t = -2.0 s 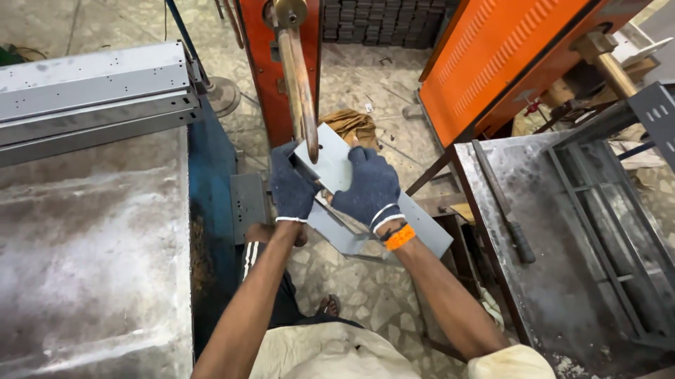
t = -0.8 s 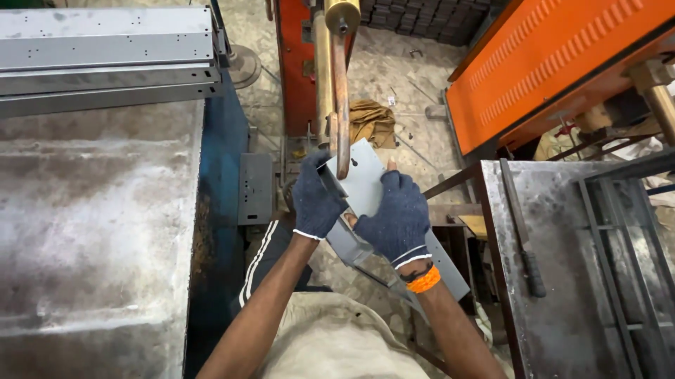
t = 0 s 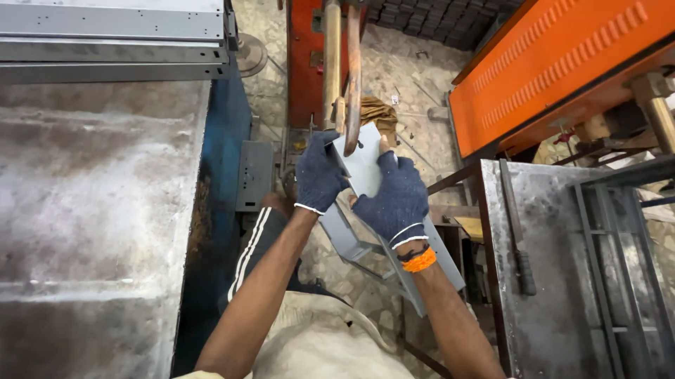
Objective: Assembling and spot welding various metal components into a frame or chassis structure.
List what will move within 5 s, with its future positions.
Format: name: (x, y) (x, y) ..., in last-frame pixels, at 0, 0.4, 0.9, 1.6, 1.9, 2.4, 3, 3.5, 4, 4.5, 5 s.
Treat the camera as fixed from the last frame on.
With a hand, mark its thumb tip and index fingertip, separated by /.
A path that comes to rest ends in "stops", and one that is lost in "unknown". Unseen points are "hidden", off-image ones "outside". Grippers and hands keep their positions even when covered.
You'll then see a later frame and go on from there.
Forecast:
grey sheet-metal chassis frame: (380, 213) (378, 212) (380, 212) (376, 202) (371, 203) (377, 204) (394, 196) (396, 193) (384, 212) (373, 219) (383, 216)
small flat metal strip: (339, 161) (338, 162) (338, 164) (331, 151) (328, 152) (328, 157) (343, 173) stops
left hand: (354, 174)/(337, 136) (350, 175)/(336, 139) (349, 177)/(334, 138) (349, 159)/(330, 125) (330, 148)/(326, 125) (335, 158)/(323, 132) (362, 184)/(332, 147) (363, 186)/(335, 153) (355, 191)/(334, 146) (355, 189)/(344, 146) (359, 188)/(340, 145)
right hand: (353, 197)/(389, 139) (354, 196)/(398, 140) (353, 196)/(394, 137) (343, 182)/(383, 141) (340, 179)/(386, 124) (340, 186)/(387, 126) (368, 192)/(392, 123) (370, 193)/(388, 125) (361, 200)/(390, 155) (360, 204)/(404, 152) (364, 203)/(400, 144)

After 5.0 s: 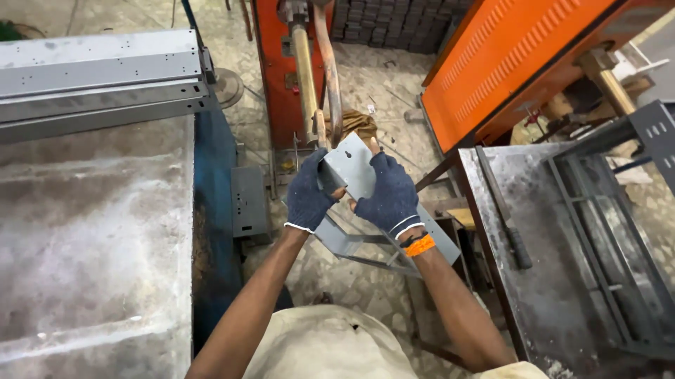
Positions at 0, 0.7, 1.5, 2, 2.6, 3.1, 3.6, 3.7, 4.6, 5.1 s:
grey sheet-metal chassis frame: (373, 207) (384, 187) (384, 182) (380, 197) (378, 227) (381, 262) (385, 273) (386, 271) (422, 236) (340, 231)
small flat metal strip: (331, 176) (329, 173) (330, 177) (331, 174) (329, 200) (326, 226) (332, 235) (336, 234) (337, 185) (428, 204)
left hand: (347, 186)/(323, 150) (349, 179)/(314, 154) (340, 182)/(325, 168) (347, 186)/(321, 150) (324, 187)/(323, 169) (314, 222)/(318, 214) (318, 238)/(316, 229) (327, 242)/(321, 229) (331, 200)/(331, 209) (410, 225)/(408, 218)
right hand: (353, 198)/(376, 139) (357, 187)/(368, 120) (368, 184)/(361, 126) (354, 195)/(371, 129) (355, 222)/(380, 169) (354, 255)/(379, 190) (358, 268)/(385, 203) (363, 268)/(387, 203) (516, 272)/(561, 185) (390, 253)/(395, 244)

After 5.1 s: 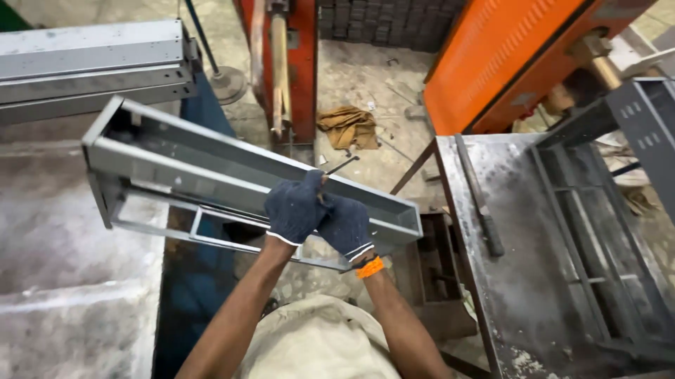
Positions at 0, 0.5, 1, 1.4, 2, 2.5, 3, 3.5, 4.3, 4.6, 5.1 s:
grey sheet-metal chassis frame: (253, 189) (247, 200) (273, 210) (282, 219) (246, 239) (233, 218) (214, 179) (228, 169) (220, 167) stops
small flat metal strip: (339, 167) (294, 168) (166, 105) (225, 156) (274, 164) (232, 144) (224, 105) (221, 94) (234, 123) (226, 125) (232, 142)
left hand: (321, 187)/(319, 180) (290, 191)/(296, 165) (152, 127)/(166, 119) (207, 154)/(208, 173) (258, 166)/(262, 183) (214, 148)/(220, 169) (207, 109)/(218, 128) (204, 99)/(218, 114) (220, 124)/(227, 134) (222, 135)/(223, 134) (225, 140)/(226, 134)
right hand: (310, 217)/(315, 208) (281, 221)/(290, 203) (305, 214)/(326, 218) (319, 220)/(333, 215) (318, 217)/(317, 201) (292, 173)/(293, 162) (249, 168)/(275, 111) (256, 147)/(268, 100) (248, 105)/(267, 91) (228, 115)/(234, 108) (231, 143)/(244, 146)

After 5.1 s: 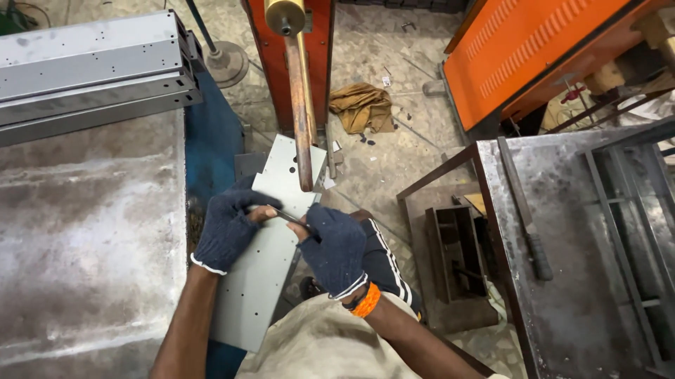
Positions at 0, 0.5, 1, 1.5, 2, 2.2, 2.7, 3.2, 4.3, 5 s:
small flat metal strip: (288, 217) (351, 177) (344, 163) (338, 158) (333, 152) (330, 157) (340, 166) (331, 169) stops
left hand: (277, 211)/(276, 201) (278, 180)/(269, 162) (282, 181)/(277, 163) (286, 180)/(281, 164) (288, 180)/(284, 163) (286, 183)/(280, 167) (285, 177)/(279, 166) (275, 182)/(272, 171) stops
right hand: (290, 224)/(305, 225) (359, 184)/(362, 182) (351, 166)/(350, 160) (337, 158)/(329, 152) (338, 156)/(324, 152) (335, 159)/(322, 155) (335, 169)/(326, 151) (324, 174)/(321, 158) (331, 168)/(320, 160) (328, 170)/(324, 158)

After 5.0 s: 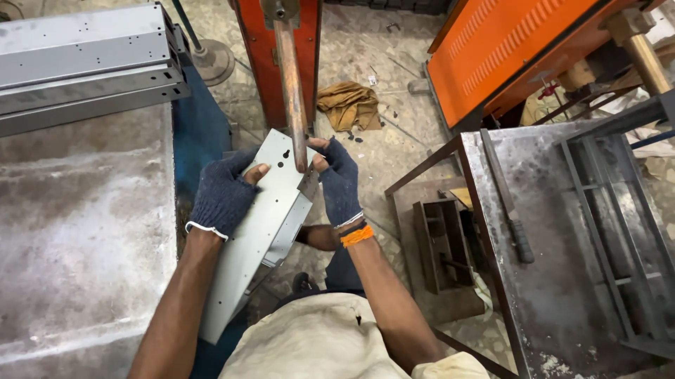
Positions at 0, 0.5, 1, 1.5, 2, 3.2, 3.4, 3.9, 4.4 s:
grey sheet-metal chassis frame: (259, 232) (259, 233) (262, 234) (264, 231) (260, 228) (259, 216) (255, 206) (216, 214) (216, 212)
small flat metal strip: (317, 151) (321, 155) (325, 157) (326, 158) hidden hidden hidden (313, 179) (311, 162)
left hand: (268, 164)/(262, 157) (269, 165)/(261, 160) (272, 167)/(267, 156) (271, 167)/(267, 154) (266, 163)/(262, 158) (270, 149)/(268, 147) (269, 146)/(264, 144) (262, 146)/(253, 150) (262, 146)/(250, 152)
right hand: (317, 155)/(313, 144) (290, 182)/(315, 148) (294, 179)/(320, 153) (324, 160)/(308, 152) (307, 175)/(316, 151) (335, 191)/(328, 142) (336, 190)/(341, 144) (308, 211)/(318, 176) (308, 206)/(310, 177)

